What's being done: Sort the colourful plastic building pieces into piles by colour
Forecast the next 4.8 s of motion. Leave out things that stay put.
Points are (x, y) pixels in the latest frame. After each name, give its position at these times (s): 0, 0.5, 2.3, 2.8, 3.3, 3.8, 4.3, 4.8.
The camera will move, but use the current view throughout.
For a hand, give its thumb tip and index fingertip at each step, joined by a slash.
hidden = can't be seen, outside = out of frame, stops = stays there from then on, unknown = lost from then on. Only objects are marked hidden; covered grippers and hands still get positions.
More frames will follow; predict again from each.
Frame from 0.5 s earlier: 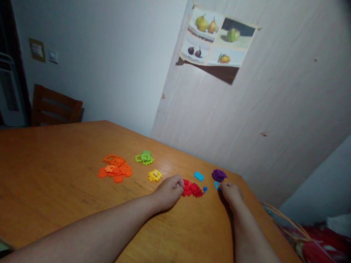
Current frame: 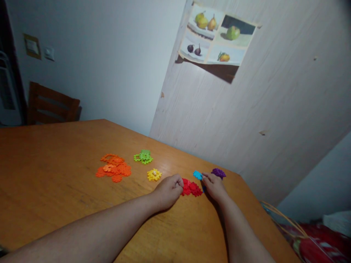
light blue plastic plate piece: (197, 175) hidden hidden (220, 183) (219, 183) (219, 184) (219, 183) hidden
left hand: (179, 189)/(182, 190) (180, 189)/(182, 190) (179, 189)/(182, 190) (180, 189)/(183, 190) (180, 189)/(182, 190) (180, 190)/(182, 191) (181, 189)/(182, 190) (177, 180)/(176, 175)

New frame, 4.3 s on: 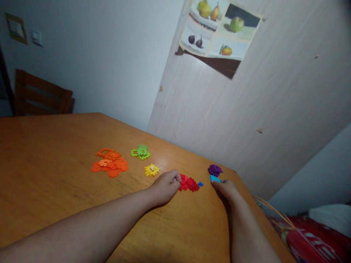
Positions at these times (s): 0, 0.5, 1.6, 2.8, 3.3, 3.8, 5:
small dark blue connector: (201, 184) (201, 184) (198, 186) hidden (222, 186) hidden (225, 188)
left hand: (178, 185)/(179, 186) (174, 176)/(174, 171) (178, 189)/(181, 189) (178, 184)/(178, 185) (177, 183)/(177, 184) (166, 164)/(166, 161) (153, 168)/(151, 161)

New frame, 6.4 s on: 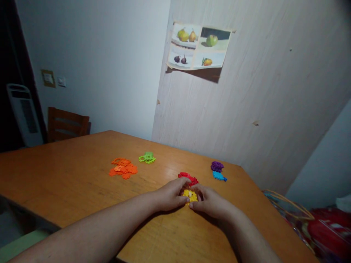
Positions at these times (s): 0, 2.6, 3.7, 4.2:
yellow plastic lattice piece: (190, 196) (219, 182) stops
yellow plastic lattice piece: (190, 198) (190, 200) (217, 198) (221, 196)
small cream connector: (190, 193) hidden (210, 186) (210, 186)
left hand: (188, 202)/(194, 190) (183, 195)/(186, 196) stops
right hand: (193, 207)/(187, 198) (193, 203)/(196, 198) (219, 206)/(222, 200) (223, 203)/(229, 204)

